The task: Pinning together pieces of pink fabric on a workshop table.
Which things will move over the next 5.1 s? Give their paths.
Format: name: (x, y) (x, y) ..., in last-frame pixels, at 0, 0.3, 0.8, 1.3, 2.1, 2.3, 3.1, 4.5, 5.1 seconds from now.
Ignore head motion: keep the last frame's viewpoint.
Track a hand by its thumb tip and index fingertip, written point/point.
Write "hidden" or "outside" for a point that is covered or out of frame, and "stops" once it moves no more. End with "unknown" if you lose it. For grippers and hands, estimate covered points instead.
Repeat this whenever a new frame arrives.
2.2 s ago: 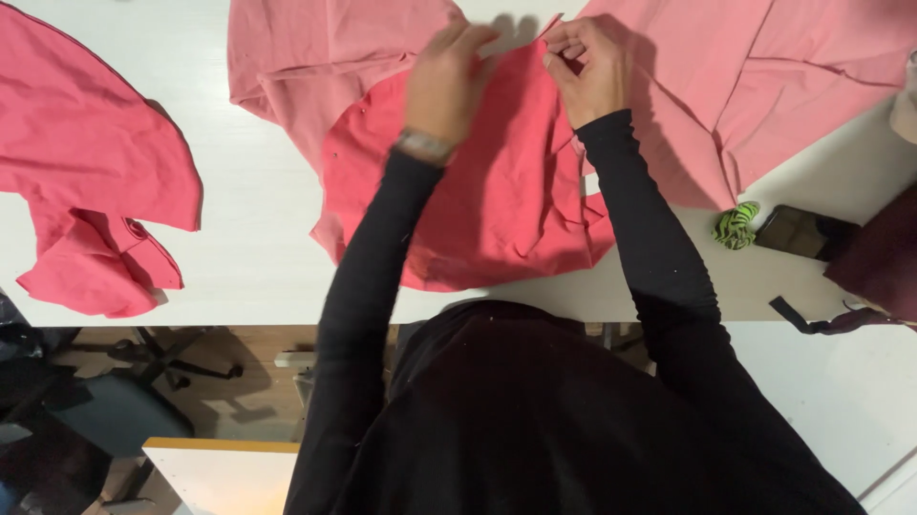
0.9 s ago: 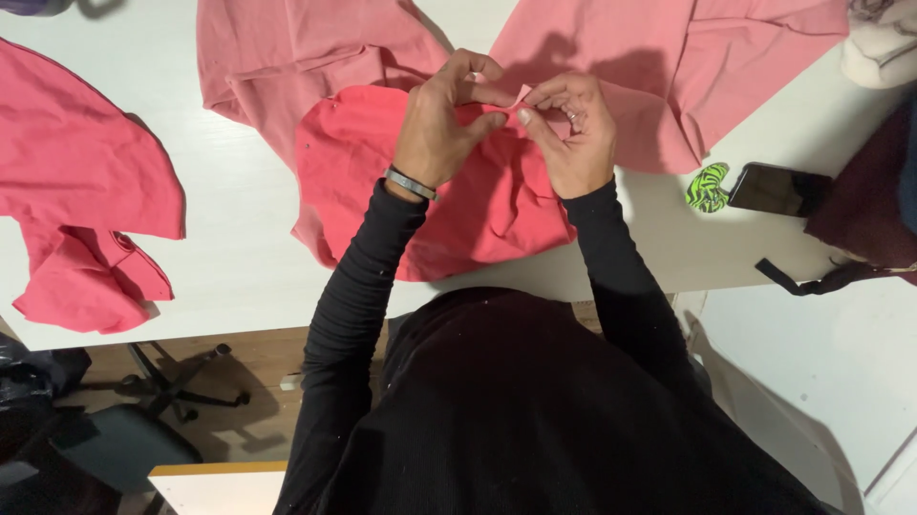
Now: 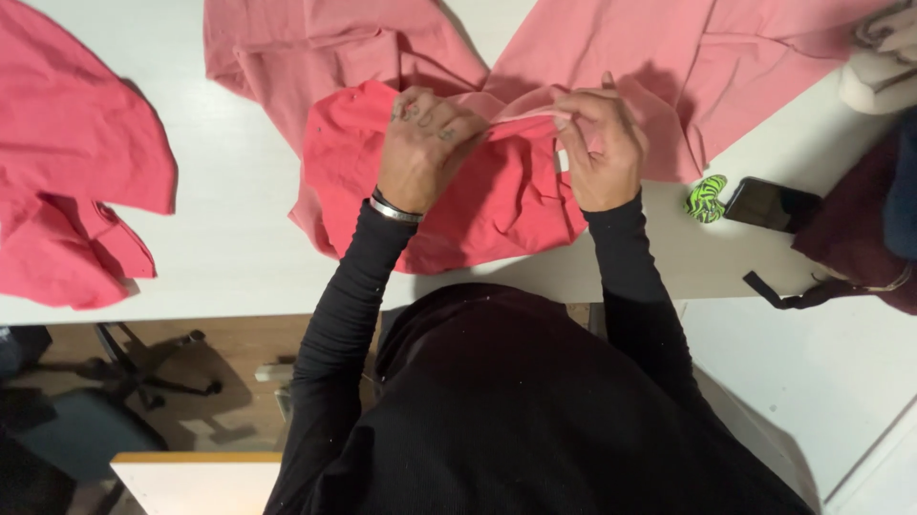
large light pink fabric garment: (499, 89) (489, 91) (485, 97) (488, 91) (499, 92) (501, 92) (483, 93) (482, 99) (473, 93)
left hand: (478, 135)/(475, 127) (476, 146)/(480, 136) (512, 161)/(507, 150) (502, 114)/(497, 99) (497, 114)/(483, 113) (499, 113)/(483, 107) (444, 105)/(428, 75) (391, 128)/(393, 118) (418, 147)/(394, 111)
right hand: (560, 116)/(568, 106) (565, 120)/(575, 110) (563, 112)/(575, 107) (570, 114)/(584, 105) (565, 105)/(585, 80) (560, 110)/(563, 86) (532, 115)/(545, 104) (565, 123)/(575, 96) (464, 134)/(458, 124)

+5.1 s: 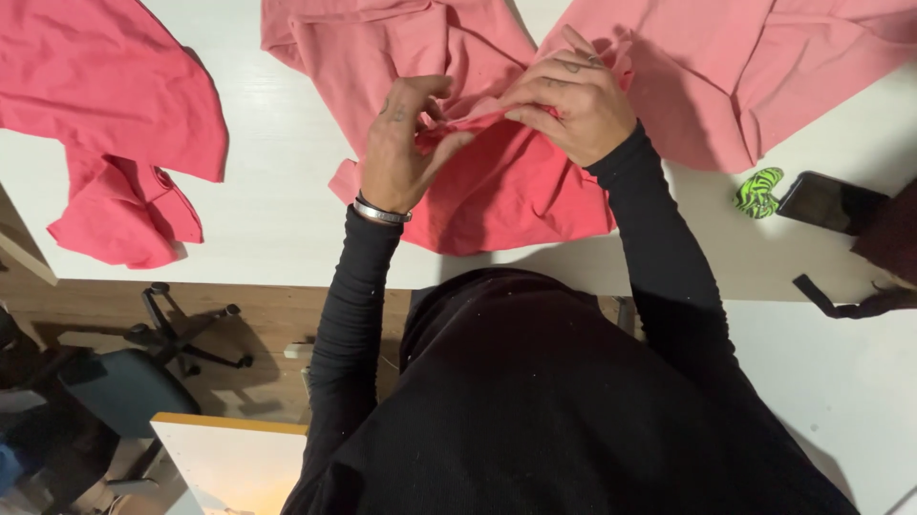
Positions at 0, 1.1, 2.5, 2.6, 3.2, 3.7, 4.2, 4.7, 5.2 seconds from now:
bright coral-pink fabric piece: (490, 183) (500, 184) (505, 179) (506, 179) (514, 182) (518, 182) (518, 185) (541, 173) (551, 163)
large light pink fabric garment: (524, 74) (532, 78) (533, 73) (534, 73) (538, 75) (543, 72) (551, 70) (575, 61) (599, 52)
left hand: (466, 127)/(445, 89) (453, 129)/(447, 109) (487, 108)/(472, 92) (504, 114)/(483, 86) (511, 106)/(506, 91) (513, 99)/(496, 89) (511, 104)/(506, 89) (501, 98)/(497, 81) (501, 75)/(501, 59)
right hand: (511, 117)/(506, 106) (516, 130)/(513, 105) (540, 94)/(527, 80) (539, 94)/(526, 80) (539, 95)/(535, 81) (537, 93)/(532, 80) (538, 91)/(532, 79) (655, 162)/(673, 137) (769, 219)/(788, 212)

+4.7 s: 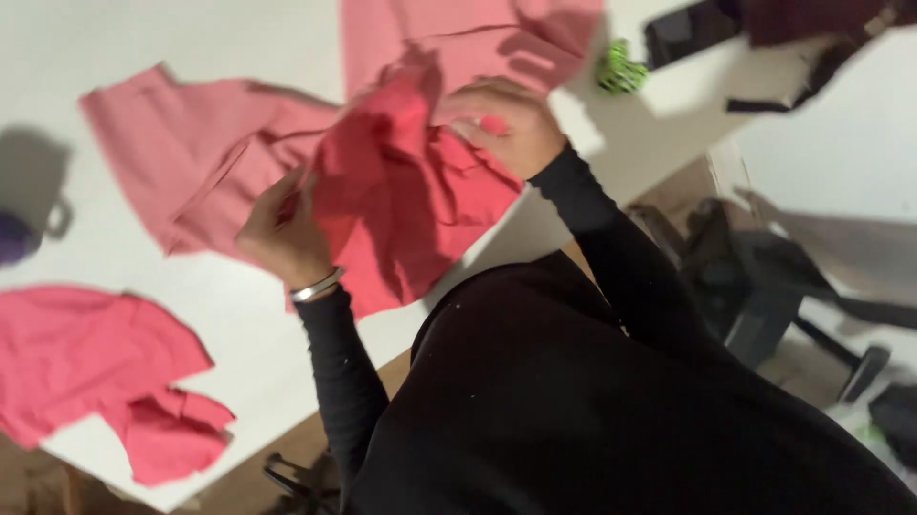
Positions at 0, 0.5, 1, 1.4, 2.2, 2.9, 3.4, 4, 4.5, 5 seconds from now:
bright coral-pink fabric piece: (394, 200) (403, 185) (408, 186) (408, 190) (379, 205) (382, 207) (383, 206) (397, 204) (404, 202) (403, 197)
large light pink fabric garment: (344, 109) (362, 86) (358, 93) (357, 104) (343, 110) (350, 106) (346, 106) (352, 110) stops
small sewing pin: hidden hidden (621, 64) (618, 38) (331, 154) (328, 159) (326, 150) hidden hidden hidden
left hand: (314, 176)/(300, 169) (301, 162)/(289, 152) (305, 167)/(295, 157) (306, 169)/(295, 165) (312, 165)/(303, 161) (320, 166)/(304, 155) (325, 173)/(320, 164) (326, 186)/(326, 175) (321, 190)/(321, 172) (313, 185)/(314, 171)
right hand: (461, 129)/(451, 104) (641, 76)/(648, 60) (626, 63)/(634, 58) (621, 41)/(626, 41) (340, 152)/(347, 145) (335, 152)/(339, 145) (332, 147)/(332, 143) (384, 127)/(373, 97) (399, 142)/(397, 134) (395, 107)/(398, 98)

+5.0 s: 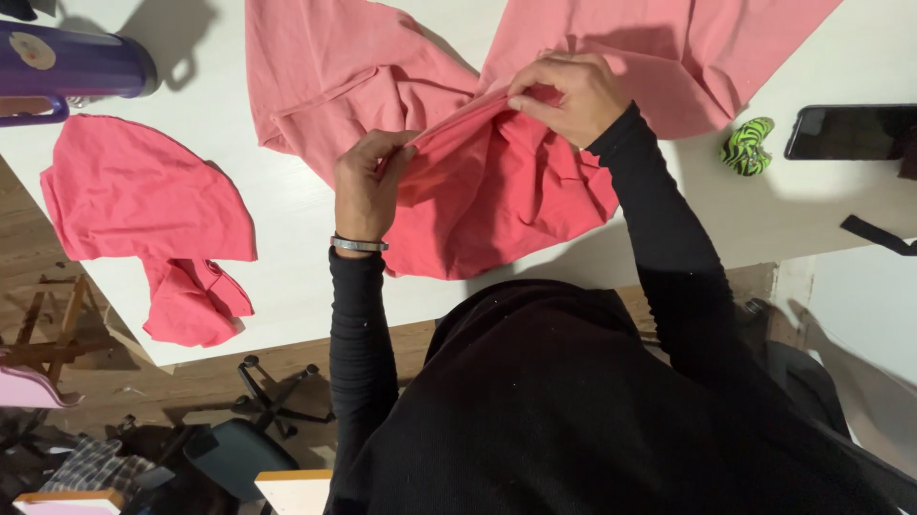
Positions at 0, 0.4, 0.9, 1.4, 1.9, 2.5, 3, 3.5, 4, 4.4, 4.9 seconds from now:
bright coral-pink fabric piece: (487, 189) (481, 188) (473, 179) (479, 181) (474, 184) (470, 184) (475, 186) (476, 186) (507, 178) stops
large light pink fabric garment: (477, 86) (473, 85) (469, 77) (472, 78) (469, 85) (470, 80) (474, 78) (475, 80) (484, 73) (494, 65) (490, 65)
left hand: (407, 147)/(414, 133) (403, 141)/(406, 128) (437, 110)/(420, 74) (463, 107)/(462, 85) (453, 118)/(446, 91) (480, 112)/(461, 80) (485, 97)/(470, 84) (486, 94)/(479, 82) (469, 89)/(460, 81) (463, 89)/(457, 80) (461, 93)/(454, 86)
right hand: (515, 97)/(521, 89) (516, 91)/(518, 74) (518, 88)/(521, 80) (515, 94)/(522, 80) (506, 92)/(512, 86) (508, 86)/(503, 82) (503, 83)/(503, 76) (500, 85)/(501, 75) (787, 143)/(808, 127) (757, 166)/(771, 156) (751, 156)/(760, 154)

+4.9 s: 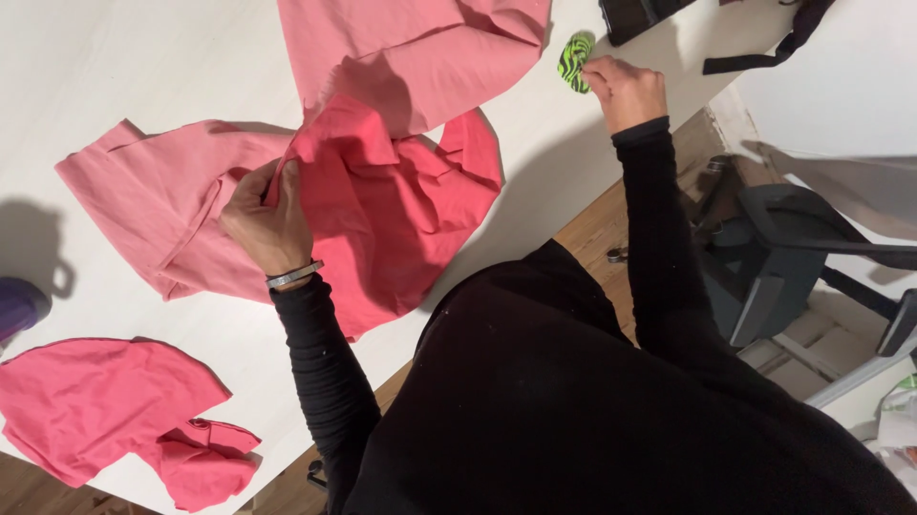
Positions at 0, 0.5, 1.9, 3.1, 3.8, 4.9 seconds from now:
bright coral-pink fabric piece: (380, 207) (366, 217) (364, 227) (366, 225) (359, 230) (342, 238)
large light pink fabric garment: (301, 129) (301, 136) (299, 138) (303, 162) (299, 162) (276, 168)
small sewing pin: (580, 70) (398, 132) (307, 159) hidden hidden hidden
left hand: (289, 165)/(283, 162) (295, 168)/(284, 168) (300, 174)/(294, 169) (325, 215)/(322, 205) (322, 216)/(311, 202) (328, 214)/(301, 199)
right hand: (587, 73)/(592, 68) (427, 127)/(424, 118) (320, 161)/(316, 154) (363, 132)/(356, 127) (343, 163)/(340, 153) (387, 177)/(373, 168)

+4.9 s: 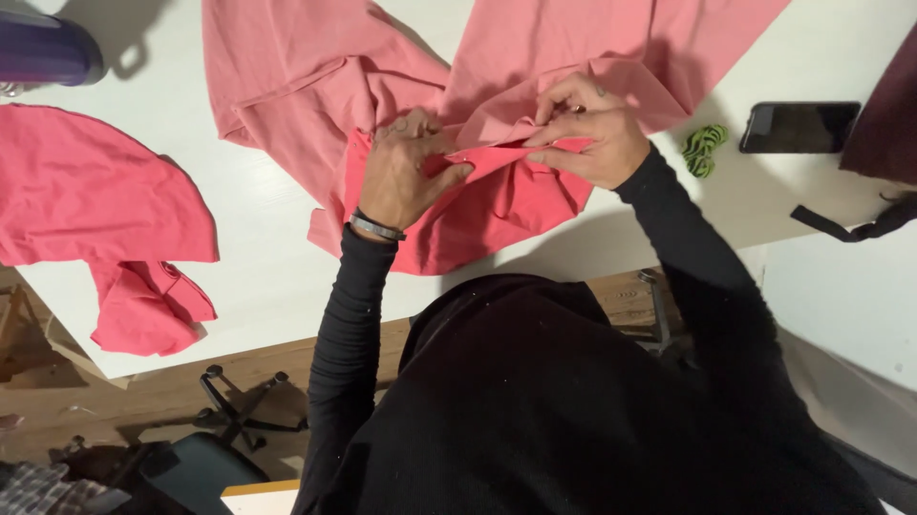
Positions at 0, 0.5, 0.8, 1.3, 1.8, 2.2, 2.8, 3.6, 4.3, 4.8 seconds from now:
bright coral-pink fabric piece: (466, 197) (474, 202) (474, 204) (476, 205) (477, 215) (473, 212) (461, 206) (459, 216) (456, 202) (450, 203)
left hand: (470, 169)/(453, 142) (490, 168)/(483, 155) (489, 166)/(483, 146) (481, 172)/(485, 153) (499, 175)/(504, 160) (494, 173)/(499, 161) (485, 163)/(477, 144) (497, 171)/(485, 142) (534, 170)/(534, 157) (543, 173)/(539, 157)
right hand: (537, 165)/(533, 150) (549, 178)/(553, 167) (553, 176)/(555, 163) (566, 180)/(573, 168) (558, 176)/(559, 163) (564, 170)/(576, 157) (568, 159)/(576, 145) (574, 155)/(585, 136) stops

